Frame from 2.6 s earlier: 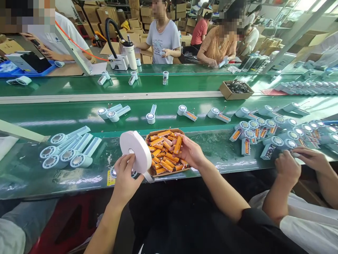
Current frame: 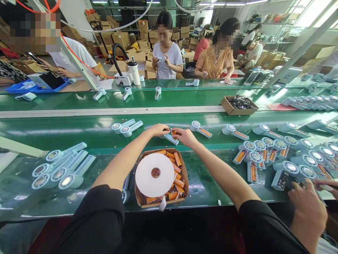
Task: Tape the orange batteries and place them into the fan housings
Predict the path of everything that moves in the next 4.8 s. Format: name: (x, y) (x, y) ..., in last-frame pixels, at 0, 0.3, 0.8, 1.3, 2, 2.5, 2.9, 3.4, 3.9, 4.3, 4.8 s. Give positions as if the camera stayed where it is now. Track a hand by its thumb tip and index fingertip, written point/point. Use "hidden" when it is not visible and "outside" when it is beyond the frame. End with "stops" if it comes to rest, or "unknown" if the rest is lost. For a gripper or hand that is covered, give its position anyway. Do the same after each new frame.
white foam tape roll: (155, 174) (155, 174) (155, 174) (155, 172) (133, 187) (122, 193) (136, 192) (141, 192) (140, 185) (157, 176) (158, 175)
light blue fan housing: (169, 136) (169, 137) (171, 136) (175, 149) stops
light blue fan housing: (131, 129) (131, 129) (131, 129) (131, 129) (131, 129) (131, 129) (131, 129) (131, 129) (131, 129) (131, 129) (165, 133)
orange battery: (175, 133) (173, 133) (176, 139) (182, 151) stops
orange battery: hidden hidden hidden hidden hidden (172, 165) (171, 185) (167, 190) (174, 183) (190, 158) (194, 156)
left hand: (168, 133)/(167, 134) (173, 133)/(171, 132) (176, 130)/(175, 128) (148, 195)/(158, 178) (135, 213)/(135, 187) (126, 220)/(124, 192) (136, 212)/(140, 192) (139, 207)/(147, 193) (149, 205)/(149, 187) (164, 168)/(163, 153) (164, 138)/(163, 135)
right hand: (174, 135)/(170, 131) (174, 139)/(172, 133) (175, 138)/(174, 136) (191, 180)/(187, 177) (148, 249)/(156, 246) (170, 165)/(168, 158) (166, 196)/(170, 174) (160, 199)/(165, 181) (173, 179)/(174, 166) (192, 152)/(198, 142) (189, 163)/(198, 154)

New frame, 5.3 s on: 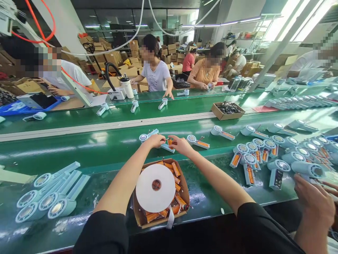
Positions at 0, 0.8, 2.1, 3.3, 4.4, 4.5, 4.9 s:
white foam tape roll: (156, 188) (156, 188) (156, 188) (113, 194) (127, 199) (128, 199) (133, 198)
light blue fan housing: (164, 146) (168, 144) hidden (201, 139) stops
orange battery: (172, 143) hidden hidden (207, 142) stops
orange battery: hidden hidden hidden hidden (166, 177) (165, 182) (160, 189)
left hand: (165, 145)/(163, 143) (170, 143)/(169, 140) (180, 145)/(178, 143) (128, 208)/(115, 199) (130, 219)/(128, 201) (131, 219)/(130, 201) (135, 217)/(138, 199)
right hand: (170, 146)/(166, 139) (168, 151)/(168, 146) (176, 148)/(174, 150) (152, 184)/(148, 180) (163, 180)/(163, 168) (163, 184)/(160, 175) (159, 191)/(158, 186)

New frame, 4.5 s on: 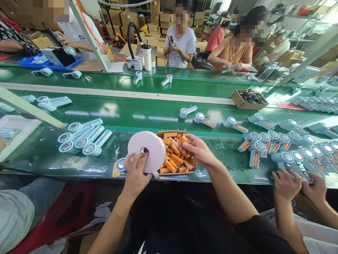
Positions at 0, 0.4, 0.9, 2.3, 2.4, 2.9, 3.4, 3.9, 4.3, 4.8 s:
white foam tape roll: (146, 152) (151, 151) (152, 152) (161, 156) (161, 156) (161, 156) (161, 156) (157, 159) (129, 140) (137, 145)
light blue fan housing: (187, 111) (187, 111) (187, 111) (183, 118) (183, 117) (182, 118) (192, 114) (198, 121) stops
orange battery: (184, 141) (180, 145) (188, 146) (196, 116) (193, 115) (188, 120) (194, 122) (204, 124) stops
left hand: (146, 167)/(148, 154) (150, 166)/(155, 153) (168, 163)/(157, 152) (177, 120)/(177, 123) (178, 120)/(178, 123) (183, 119)/(182, 122) (185, 123)/(188, 117) (148, 178)/(158, 159) (140, 156)/(132, 145) unknown
right hand: (180, 143)/(176, 138) (175, 148)/(173, 146) (178, 143)/(180, 139) (191, 121)/(190, 117) (188, 121)/(186, 116) (187, 126)/(183, 124) (186, 119)/(186, 116) (198, 150)/(193, 150) (162, 188)/(166, 194) (168, 143)/(165, 141)

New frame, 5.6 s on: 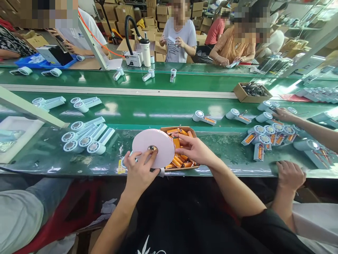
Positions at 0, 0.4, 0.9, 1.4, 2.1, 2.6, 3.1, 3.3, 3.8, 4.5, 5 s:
white foam tape roll: (153, 149) (165, 157) (171, 148) (171, 148) (171, 148) (171, 148) (171, 148) (171, 148) (173, 147) (164, 143) (149, 140)
light blue fan housing: (130, 155) (130, 155) (132, 155) (131, 152) (172, 113) (177, 112) (178, 111) (179, 112) (199, 109) stops
orange battery: (177, 144) (204, 131) (221, 140) (234, 130) (229, 115) (186, 105) (182, 111) (186, 111) (203, 113) stops
left hand: (155, 163)/(157, 151) (177, 170)/(168, 156) (134, 159)/(133, 155) (133, 151)/(133, 154) (166, 118)/(168, 119) (179, 112)/(176, 114) (182, 111)/(180, 110) (183, 109)/(181, 108) (170, 166)/(174, 150) (161, 162)/(164, 144) (154, 156)/(150, 143)
right hand: (174, 149)/(170, 137) (205, 129)/(210, 126) (222, 146)/(227, 140) (229, 146)/(234, 142) (215, 135)/(218, 131) (180, 114)/(177, 111) (179, 119)/(177, 118) (176, 119)/(177, 117) (206, 139)/(206, 138) (185, 165)/(182, 164) (174, 144)/(172, 140)

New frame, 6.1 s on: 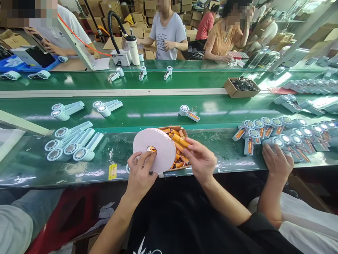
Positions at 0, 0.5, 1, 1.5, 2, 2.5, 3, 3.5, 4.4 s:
white foam tape roll: (154, 150) (154, 143) (161, 155) (159, 157) (159, 157) (159, 157) (159, 157) (154, 167) hidden
light blue fan housing: (136, 152) (136, 152) (136, 152) (130, 144) (163, 115) (163, 116) (164, 113) (175, 113) (175, 113)
orange battery: (181, 142) (184, 143) (251, 112) (235, 142) (195, 113) (168, 114) (173, 115) (181, 117) (181, 117)
left hand: (149, 167)/(156, 153) (151, 158)/(158, 147) (165, 171)/(157, 150) (131, 153)/(133, 148) (159, 119)/(159, 119) (166, 113)/(165, 112) (171, 110)/(170, 108) (150, 180)/(154, 168) unknown
right hand: (182, 152)/(185, 149) (177, 153)/(177, 146) (245, 111)/(251, 110) (230, 141)/(236, 136) (189, 117)/(192, 111) (167, 120)/(164, 115) (160, 114)/(164, 115) (199, 156)/(195, 156) (174, 150)/(176, 147)

